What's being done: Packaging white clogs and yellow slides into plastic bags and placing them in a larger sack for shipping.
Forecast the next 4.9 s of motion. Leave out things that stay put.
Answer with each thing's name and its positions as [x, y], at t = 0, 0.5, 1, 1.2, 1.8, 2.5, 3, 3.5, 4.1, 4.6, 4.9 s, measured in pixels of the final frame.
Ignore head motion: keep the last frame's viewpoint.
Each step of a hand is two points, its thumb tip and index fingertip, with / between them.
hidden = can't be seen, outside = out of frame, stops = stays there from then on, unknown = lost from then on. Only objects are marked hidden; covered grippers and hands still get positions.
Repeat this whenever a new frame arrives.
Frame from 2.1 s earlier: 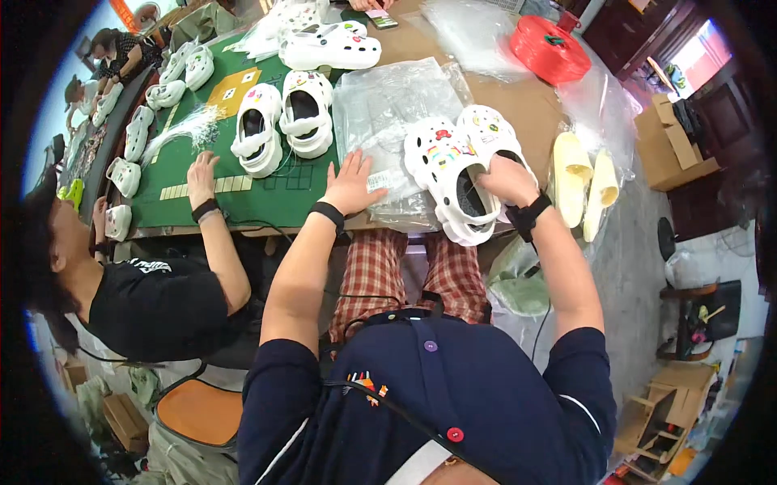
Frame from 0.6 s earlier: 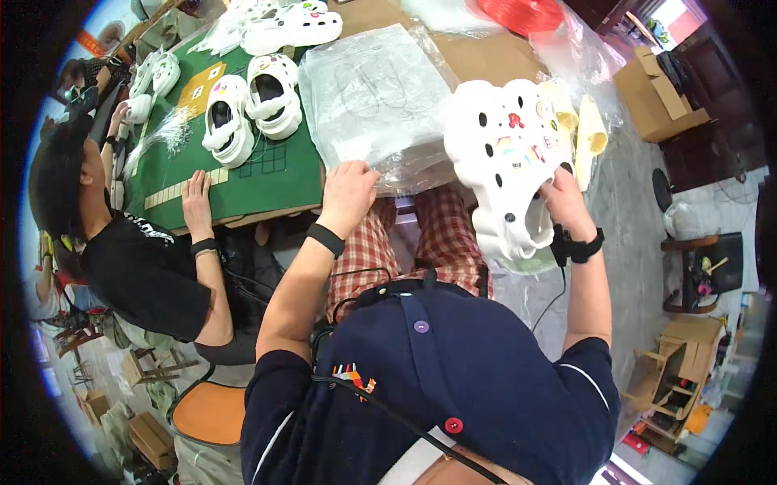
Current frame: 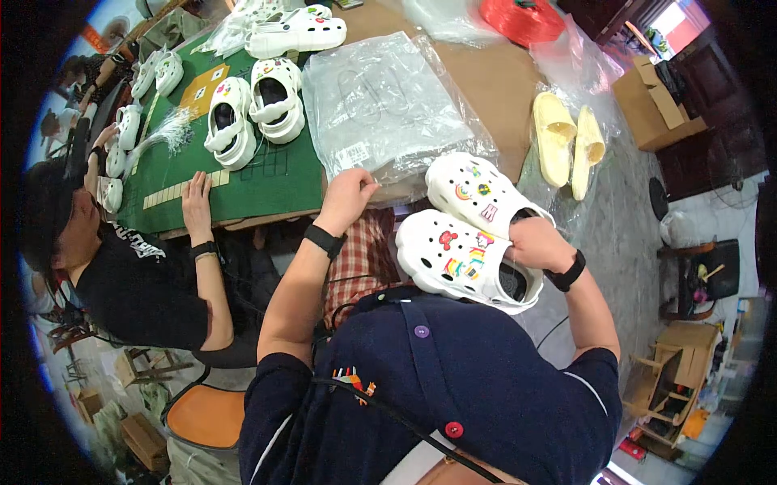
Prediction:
pair of white clogs with rainbow and bow charms: [476, 233] [456, 235] [447, 224] [458, 210] [450, 184] [420, 152] [414, 146] [435, 166] [413, 137] [424, 125] [424, 128]
clear plastic bag: [401, 119] [391, 126] [405, 110] [414, 106] [383, 104] [380, 100] [391, 107] [438, 135] [406, 114] [428, 122] [427, 121]
left hand: [375, 187]/[367, 185] [388, 178]/[380, 178] [384, 180]/[379, 176] [383, 181]/[379, 178] [381, 178]/[378, 175] [388, 169]/[386, 166] [398, 185]/[396, 179] [470, 130]/[467, 110] [502, 148]/[500, 146] [528, 187]/[533, 174] [441, 150]/[434, 128]
right hand: [504, 248]/[509, 240] [495, 246]/[490, 235] [481, 228]/[471, 217] [490, 218]/[485, 211] [475, 190]/[475, 186] [439, 160]/[444, 162] [424, 163]/[430, 163] [425, 170]/[425, 173] [419, 177]/[421, 150] [437, 144]/[448, 143] [434, 144]/[446, 145]

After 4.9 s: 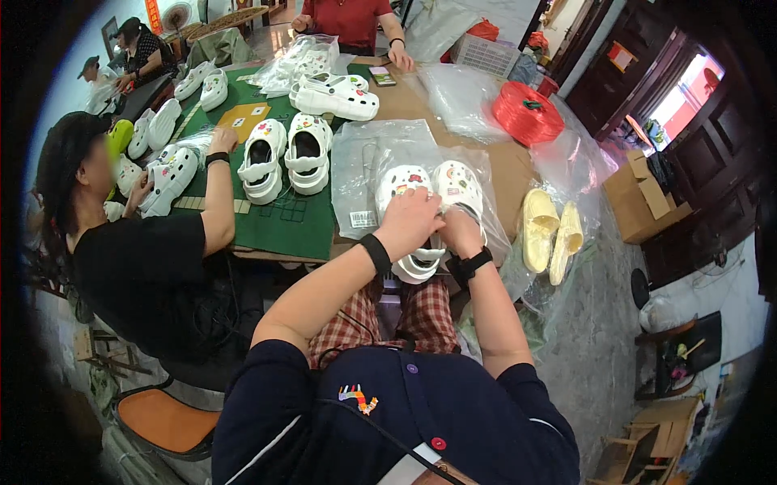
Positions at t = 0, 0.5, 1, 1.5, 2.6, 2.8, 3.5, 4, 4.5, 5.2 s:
pair of white clogs with rainbow and bow charms: [429, 206] [429, 201] [431, 198] [438, 190] [444, 190] [439, 196] [439, 196] [436, 190] [431, 185] [436, 175]
clear plastic bag: [433, 200] [432, 195] [435, 192] [438, 186] [446, 189] [442, 193] [445, 192] [447, 189] [437, 185] [442, 179]
left hand: [441, 226]/[438, 206] [434, 224]/[430, 206] [397, 223]/[381, 203] [389, 228]/[385, 227] [392, 221]/[383, 203] [392, 208]/[388, 201] [449, 192]/[448, 189] [486, 223]/[496, 213] [501, 248]/[513, 238] [403, 231]/[395, 225]
right hand: [435, 221]/[445, 224] [433, 214]/[443, 212] [444, 204]/[447, 205] [446, 198]/[446, 200] [450, 197]/[451, 199] [446, 202]/[448, 207] [428, 196]/[429, 192] [428, 201]/[430, 199] [432, 203]/[437, 203] [446, 181]/[452, 186]

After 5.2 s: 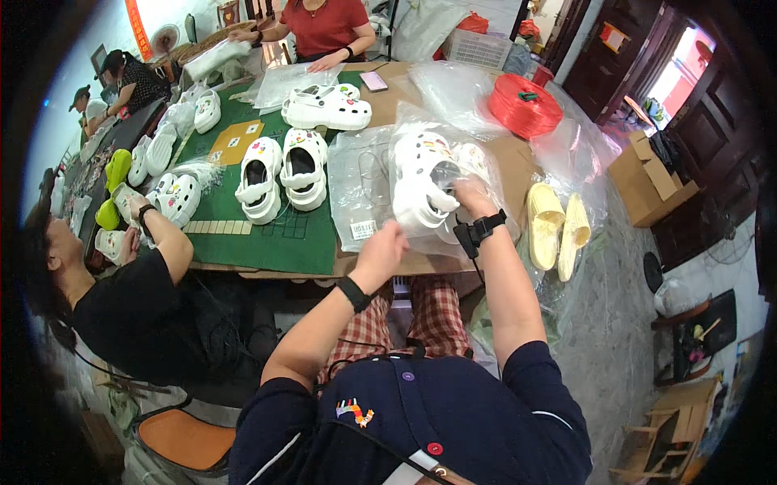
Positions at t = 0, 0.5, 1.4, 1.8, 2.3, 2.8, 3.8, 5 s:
pair of white clogs with rainbow and bow charms: [437, 179] [440, 198] [441, 204] stops
clear plastic bag: [442, 184] [443, 213] [440, 224] [436, 224] [443, 223] [441, 224] [442, 222] [440, 211]
left hand: [406, 241]/[398, 235] [368, 248]/[364, 246] [378, 262]/[374, 231] [358, 270]/[370, 253] [402, 271]/[388, 226] [380, 277]/[370, 261] [395, 211]/[377, 210] [432, 246]/[436, 244]
right hand: [448, 185]/[455, 189] [448, 195]/[452, 198] [488, 245]/[507, 220] [498, 269]/[503, 264] [486, 273]/[512, 247] [418, 281]/[414, 271] [472, 226]/[488, 216] [444, 247]/[430, 247]

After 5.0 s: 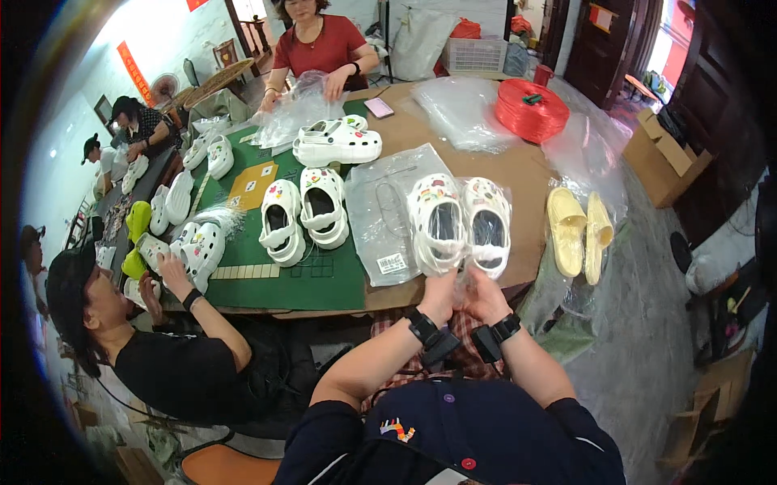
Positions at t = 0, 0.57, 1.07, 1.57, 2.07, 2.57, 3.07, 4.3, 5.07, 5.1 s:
pair of white clogs with rainbow and bow charms: [461, 226] [457, 230] [466, 226] [596, 295] [648, 372] [574, 319] [576, 328] [568, 322] [576, 303] [573, 306]
clear plastic bag: [461, 233] [458, 235] [466, 231] [599, 297] [647, 372] [574, 319] [576, 328] [568, 322] [576, 304] [573, 306]
bagged pair of yellow slides: [579, 234] [579, 234] [579, 234] [579, 234] [579, 234] [579, 234] [579, 234] [548, 213] [538, 210] [538, 210]
green woven sack: [563, 318] [563, 318] [563, 318] [563, 318] [563, 318] [563, 318] [563, 318] [563, 318] [595, 289] [598, 289]
left hand: [457, 269]/[461, 267] [466, 303]/[458, 282] [460, 309]/[459, 299] [411, 298]/[401, 276] [404, 296]/[392, 271] [404, 297]/[395, 270] [402, 297]/[392, 267] [571, 252]/[570, 228] [533, 350]/[531, 350] [536, 350]/[533, 350]
right hand: [469, 268]/[456, 270] [469, 276]/[455, 281] [464, 278]/[466, 284] [589, 314]/[585, 306] [655, 386]/[652, 387] [578, 338]/[577, 341] [576, 333]/[575, 335] [568, 330]/[568, 332] [564, 319]/[562, 317] [561, 325]/[558, 324]

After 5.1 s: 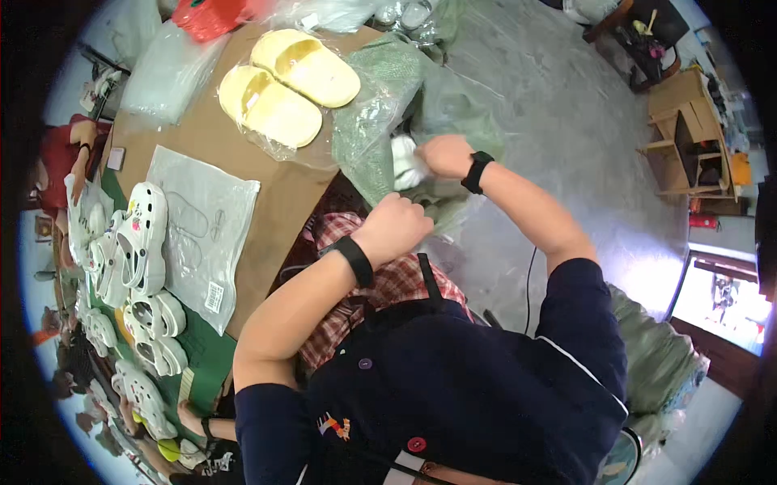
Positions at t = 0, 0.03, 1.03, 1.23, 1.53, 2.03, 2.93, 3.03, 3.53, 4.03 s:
pair of white clogs with rainbow and bow charms: [408, 162] [408, 167] [424, 175] [424, 182] [416, 180] [416, 180] hidden hidden hidden hidden
clear plastic bag: [408, 162] [408, 167] [424, 175] [424, 182] [416, 180] [416, 180] hidden hidden hidden hidden
green woven sack: [415, 131] [417, 131] [408, 136] [397, 136] [414, 141] [426, 154] [375, 184] [361, 184] stops
pair of white clogs with cartoon charms: [131, 242] [131, 242] [131, 242] [131, 242] [131, 242] [131, 242] [131, 242] [131, 242] [127, 241] [154, 205]
left hand: [414, 230]/[411, 231] [416, 231]/[413, 232] [423, 271]/[418, 269] [426, 271]/[418, 271] [429, 277]/[424, 270] [411, 239]/[408, 239] [394, 214]/[395, 213] [392, 217]/[396, 210] [141, 232]/[122, 223] [134, 225]/[118, 232]
right hand: [432, 156]/[429, 154] [434, 165]/[432, 164] [454, 157]/[456, 155] [452, 169]/[455, 166] [461, 157]/[456, 150] [529, 140]/[526, 136] [456, 147]/[459, 130] [450, 144]/[450, 129] outside outside

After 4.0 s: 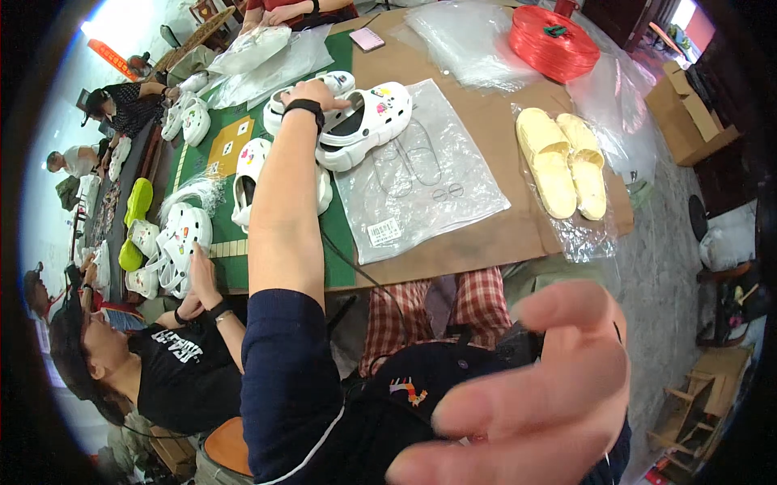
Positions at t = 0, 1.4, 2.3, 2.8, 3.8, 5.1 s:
pair of white clogs with cartoon charms: [342, 116] [429, 194] [428, 189] [530, 259] [468, 277] [455, 286]
frosted plastic bag with slipper print: [415, 173] [415, 173] [415, 173] [394, 180] [401, 176] [408, 182]
left hand: [334, 114]/[306, 101] [419, 222]/[401, 195] [385, 255]/[378, 233] [413, 260]/[408, 241] [417, 238]/[406, 234] [412, 240]/[412, 233]
right hand: [429, 480]/[439, 476] [475, 191]/[484, 168] [443, 196]/[446, 193] [561, 270]/[550, 251] [496, 299]/[482, 279] [479, 296]/[477, 287]

